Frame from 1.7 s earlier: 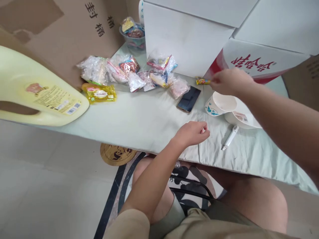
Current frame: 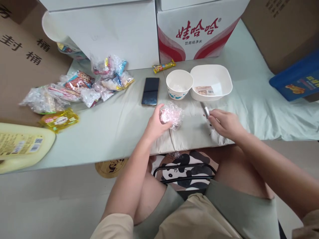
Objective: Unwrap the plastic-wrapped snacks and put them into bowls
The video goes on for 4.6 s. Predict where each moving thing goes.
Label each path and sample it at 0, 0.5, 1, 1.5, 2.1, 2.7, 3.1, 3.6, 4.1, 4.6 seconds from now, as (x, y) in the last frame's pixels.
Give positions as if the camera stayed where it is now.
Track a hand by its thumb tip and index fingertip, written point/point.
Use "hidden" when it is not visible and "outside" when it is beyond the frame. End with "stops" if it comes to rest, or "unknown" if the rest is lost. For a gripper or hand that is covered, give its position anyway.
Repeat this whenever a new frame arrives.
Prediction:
pink snack packet: (170, 115) (170, 116) (175, 123) (173, 118) (166, 120) (166, 120) (164, 122) (191, 119) (224, 82) (223, 84)
clear plastic wrap: (172, 116) (171, 116) (168, 122) (165, 119) (165, 117) (162, 131) (158, 135) (165, 133) (165, 127) (157, 128)
white utility knife: (207, 113) (195, 122) (225, 115) stops
left hand: (172, 123)/(164, 105) (170, 123)/(164, 105) (154, 111)/(151, 110) (139, 110)/(136, 109) (146, 114)/(140, 112) (134, 107)/(131, 114) (157, 128)/(149, 124) (153, 113)/(148, 114) (155, 112)/(150, 114) (145, 116)/(136, 107)
right hand: (206, 116)/(204, 121) (198, 122)/(200, 126) (183, 127)/(179, 116) (195, 117)/(187, 120) (202, 113)/(200, 109) (178, 152)/(169, 148) (172, 132)/(167, 122) (195, 117)/(185, 117) (226, 73)/(229, 80) (177, 134)/(172, 128)

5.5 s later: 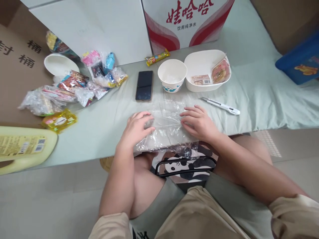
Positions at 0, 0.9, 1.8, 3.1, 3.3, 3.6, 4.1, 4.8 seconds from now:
clear plastic wrap: (167, 126) (170, 124) (169, 119) (177, 111) (177, 86) (176, 84) (174, 80) (172, 76)
yellow snack packet: (120, 76) (120, 76) (120, 76) (120, 76) (120, 76) (120, 76) (132, 84) (155, 98)
clear plastic wrap: (120, 75) (120, 75) (120, 75) (120, 75) (120, 75) (120, 75) (132, 82) (156, 96)
left hand: (153, 126)/(154, 121) (144, 97)/(159, 104) (159, 113)/(156, 105) (174, 120)/(172, 116) (155, 110)/(154, 106) (152, 110)/(152, 113) (150, 115)/(149, 117) (156, 106)/(152, 102)
right hand: (183, 123)/(181, 125) (173, 118)/(178, 117) (177, 114)/(181, 100) (174, 117)/(179, 108) (174, 91)/(183, 89) (168, 78)/(170, 76) unknown

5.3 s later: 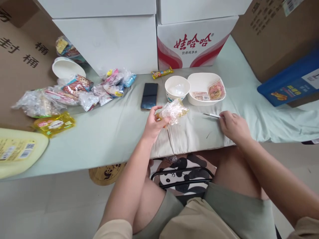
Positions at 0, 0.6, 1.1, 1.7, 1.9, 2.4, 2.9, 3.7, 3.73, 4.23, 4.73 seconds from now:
white utility knife: (217, 117) (185, 122) (220, 118) stops
yellow snack packet: (171, 113) (174, 124) (176, 123) (173, 116) (176, 117) (186, 112) (182, 120) (183, 134) (182, 134) (177, 130) (225, 92)
clear plastic wrap: (173, 112) (175, 125) (179, 124) (177, 117) (179, 118) (180, 112) (181, 119) (175, 140) (175, 140) (172, 122) (161, 114)
left hand: (171, 118)/(162, 109) (171, 125)/(165, 113) (175, 129)/(172, 112) (158, 112)/(158, 114) (167, 117)/(161, 111) (156, 114)/(151, 106) (163, 125)/(167, 126) (181, 132)/(175, 129) (181, 132)/(175, 129) (174, 121)/(167, 120) (150, 111)/(147, 113)
right hand: (219, 119)/(218, 118) (193, 124)/(186, 121) (189, 127)/(183, 116) (196, 121)/(194, 120) (197, 122)/(195, 121) (207, 116)/(202, 107) (191, 124)/(188, 117) (189, 126)/(186, 130) (189, 126)/(186, 129) (181, 130)/(175, 122) (217, 93)/(228, 75)

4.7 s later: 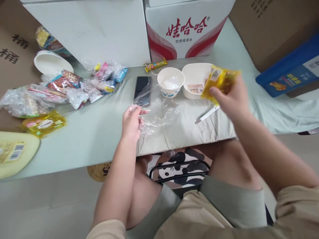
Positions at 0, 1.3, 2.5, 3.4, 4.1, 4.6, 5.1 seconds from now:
yellow snack packet: (220, 84) (206, 83) stops
clear plastic wrap: (155, 110) (156, 130) (173, 152) (171, 121) (173, 116) (172, 123) (173, 116)
left hand: (142, 106)/(139, 109) (141, 116)/(139, 111) (160, 127)/(156, 127) (159, 121)/(159, 119) (165, 120)/(163, 115) (160, 122)/(157, 120) (175, 125)/(173, 118)
right hand: (212, 84)/(223, 65) (179, 137)/(166, 123) (190, 127)/(183, 123) (185, 121)/(178, 119) (176, 118)/(176, 106) (187, 116)/(183, 116) (177, 121)/(177, 122)

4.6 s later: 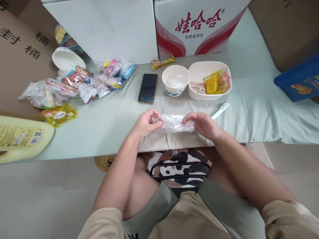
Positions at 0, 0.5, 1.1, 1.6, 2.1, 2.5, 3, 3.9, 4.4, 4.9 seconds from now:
white utility knife: (219, 112) (219, 112) (219, 112) (219, 112) (219, 112) (213, 117) (204, 117) (217, 110) stops
clear plastic wrap: (173, 123) (176, 116) (172, 81) (173, 81) (175, 82) stops
blue snack packet: (128, 70) (128, 70) (128, 70) (125, 70) (158, 89) (167, 112) (172, 115) (166, 121) stops
clear plastic wrap: (127, 69) (127, 69) (127, 69) (125, 68) (161, 88) (170, 113) (174, 115) (164, 119) (158, 119) (159, 119)
left hand: (162, 121)/(159, 119) (177, 125)/(175, 118) (160, 115)/(161, 118) (159, 116)/(156, 121) (153, 105)/(155, 102) (170, 117)/(162, 102) (174, 123)/(167, 103) (153, 105)/(151, 109) (145, 108)/(141, 106) (150, 109)/(143, 107)
right hand: (189, 117)/(185, 117) (178, 121)/(179, 122) (169, 86)/(171, 83) (126, 71)/(130, 64) (159, 108)/(164, 90) (215, 114)/(209, 112) (207, 120)/(199, 119) (178, 124)/(173, 115) (179, 119)/(176, 118) (177, 122)/(173, 124)

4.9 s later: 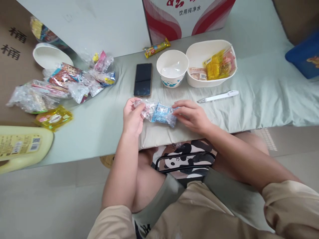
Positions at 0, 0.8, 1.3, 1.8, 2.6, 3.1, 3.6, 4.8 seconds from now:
blue snack packet: (163, 114) (166, 111) (172, 121) (169, 115) (181, 113) (206, 51) (201, 60) (201, 60)
clear plastic wrap: (158, 113) (164, 110) (164, 124) (163, 131) (160, 123) (164, 124) (162, 129) (169, 135)
left hand: (146, 103)/(139, 101) (150, 107)/(148, 108) (147, 123)/(145, 131) (159, 125)/(157, 115) (141, 106)/(142, 109) (144, 106)/(145, 109) (143, 106)/(144, 104) (144, 114)/(141, 114)
right hand: (177, 114)/(173, 117) (187, 104)/(183, 105) (190, 126)/(190, 129) (183, 121)/(178, 112) (179, 122)/(179, 109) (202, 59)/(203, 51) (176, 125)/(167, 120) (195, 115)/(193, 113)

